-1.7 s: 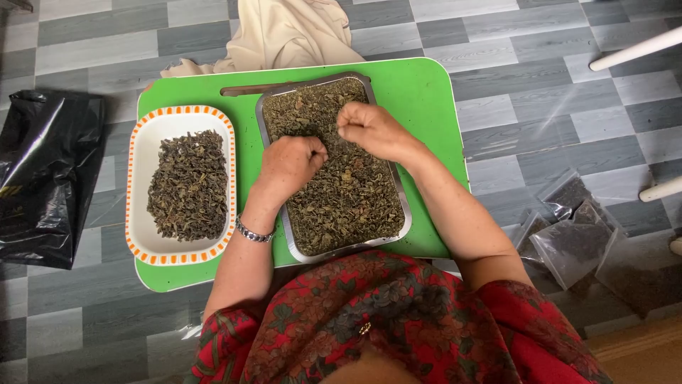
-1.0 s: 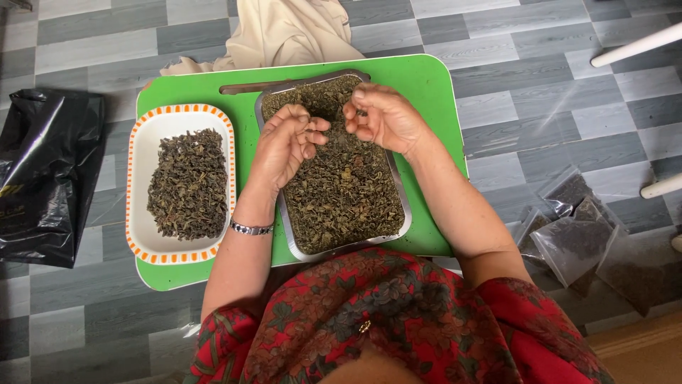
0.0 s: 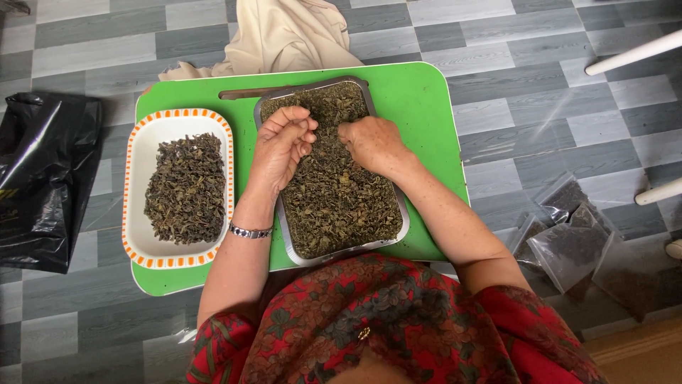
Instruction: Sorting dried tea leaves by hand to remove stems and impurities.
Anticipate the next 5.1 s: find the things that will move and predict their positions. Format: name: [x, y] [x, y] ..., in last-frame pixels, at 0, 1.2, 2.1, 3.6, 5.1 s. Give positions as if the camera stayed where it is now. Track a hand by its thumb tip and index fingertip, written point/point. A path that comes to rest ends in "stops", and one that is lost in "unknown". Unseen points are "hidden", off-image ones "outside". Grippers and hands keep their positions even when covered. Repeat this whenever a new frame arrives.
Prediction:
metal tray of dried tea leaves: [330, 171] [330, 171] [330, 171] [330, 164] [326, 147]
left hand: [304, 124]/[307, 115] [302, 118]/[305, 110] [290, 117]/[294, 111] [287, 129]/[289, 123] [283, 203]/[274, 186]
right hand: [351, 144]/[340, 142] [334, 169]/[324, 168] [375, 173]/[370, 173] [345, 236]/[372, 236] [389, 177]/[400, 190]

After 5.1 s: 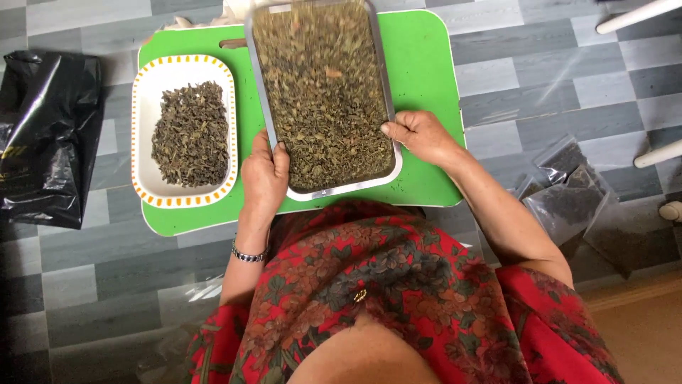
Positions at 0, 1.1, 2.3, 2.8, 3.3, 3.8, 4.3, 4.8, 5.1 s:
metal tray of dried tea leaves: [324, 96] [322, 124] stops
left hand: [281, 147]/[273, 131] [270, 145]/[266, 139] [272, 159]/[255, 143] [275, 159]/[263, 153] [276, 159]/[263, 144] [276, 149]/[276, 143] [288, 134]/[287, 143] [305, 129]/[310, 128] [292, 124]/[299, 122]
right hand: [386, 127]/[396, 140] [355, 117]/[353, 123] [314, 114]/[305, 117] [287, 131]/[293, 140] [294, 145]/[290, 137] [308, 107]/[315, 113] [326, 115]/[325, 113] [328, 119]/[322, 116] [331, 120]/[327, 119]

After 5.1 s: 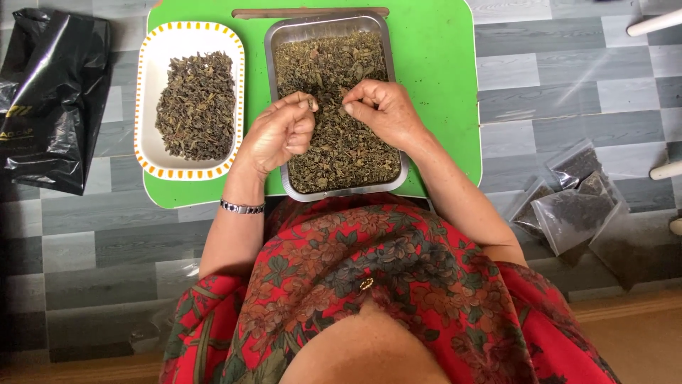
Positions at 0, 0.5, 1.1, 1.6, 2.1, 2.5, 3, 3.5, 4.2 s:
left hand: [306, 105]/[314, 103] [304, 103]/[318, 107] [296, 100]/[322, 95] [284, 61]/[307, 48] [278, 46]/[297, 47] [276, 45]/[296, 47] [275, 50]/[295, 45] [291, 51]/[304, 45] [296, 54]/[309, 50]
right hand: [347, 105]/[343, 103] [351, 106]/[347, 102] [355, 96]/[351, 93] [320, 105]/[322, 105] [333, 84]/[331, 91] [329, 96]/[322, 99] [327, 101]/[320, 100] [333, 78]/[330, 85] [330, 92]/[326, 92]

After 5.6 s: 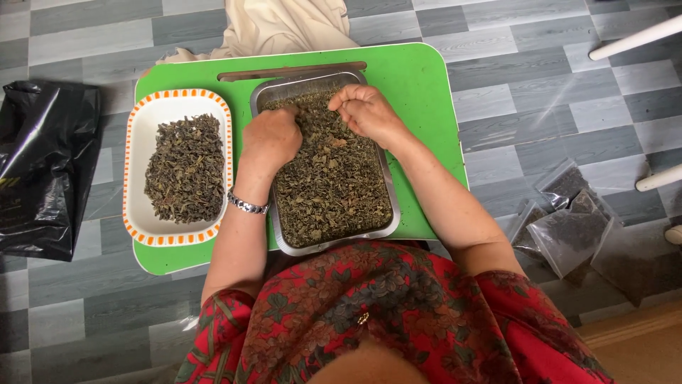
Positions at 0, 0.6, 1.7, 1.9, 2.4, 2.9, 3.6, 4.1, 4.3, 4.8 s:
left hand: [290, 128]/[297, 121] [298, 117]/[309, 120] [302, 130]/[316, 132] [303, 132]/[321, 137] [310, 135]/[318, 133] [319, 142]/[324, 137] [317, 145]/[321, 144] [312, 119]/[317, 122] [310, 114]/[317, 117] [297, 108]/[308, 109]
right hand: [347, 105]/[334, 109] [332, 125]/[327, 132] [335, 134]/[326, 138] [337, 146]/[328, 148] [335, 134]/[332, 138] [336, 129]/[335, 134] [339, 125]/[337, 130] [348, 164]/[358, 169] [347, 167]/[355, 170] [344, 159]/[346, 163]

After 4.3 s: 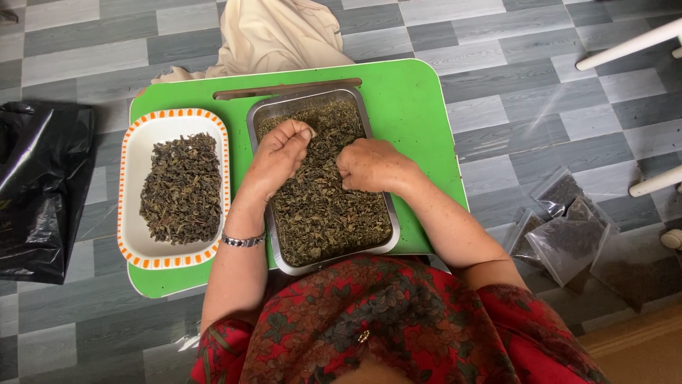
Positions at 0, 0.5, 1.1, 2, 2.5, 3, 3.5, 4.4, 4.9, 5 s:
left hand: [307, 133]/[313, 136] [294, 128]/[305, 129] [301, 125]/[308, 132] [318, 135]/[325, 132] [296, 121]/[304, 128] [291, 148]/[296, 141] [295, 152]/[312, 153] [304, 145]/[315, 142] stops
right hand: [344, 183]/[353, 187] [342, 176]/[344, 180] [337, 178]/[337, 177] [327, 144]/[337, 160] [342, 116]/[336, 120] [327, 141]/[325, 124] [327, 151]/[320, 150] [339, 153]/[330, 155] [334, 152]/[332, 157] [333, 141]/[332, 145]

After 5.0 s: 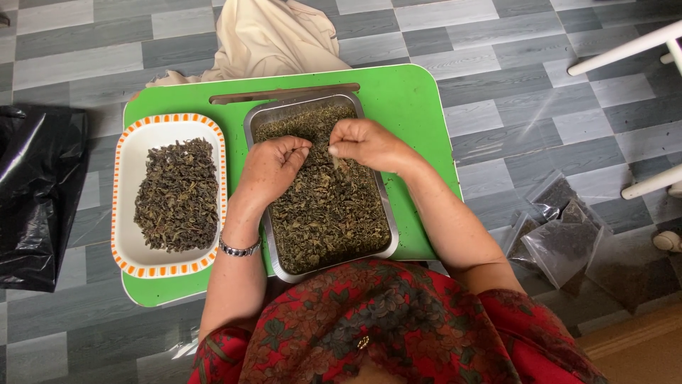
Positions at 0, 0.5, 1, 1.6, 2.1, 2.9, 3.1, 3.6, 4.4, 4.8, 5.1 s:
left hand: [302, 150]/[313, 146] [302, 150]/[312, 146] [303, 150]/[313, 146] [304, 151]/[313, 146] [305, 152]/[314, 148] [306, 152]/[313, 147] [306, 151]/[314, 146] [293, 128]/[309, 130] [280, 154]/[291, 145] [277, 158]/[281, 151] [279, 158]/[279, 150]
right hand: [331, 147]/[330, 151] [334, 124]/[337, 137] [334, 157]/[329, 160] [342, 194]/[335, 190] [341, 199]/[339, 194] [336, 184]/[331, 186] [331, 161]/[328, 165] [333, 133]/[325, 145] [323, 168]/[313, 165] [346, 176]/[336, 176] [346, 186]/[332, 183]

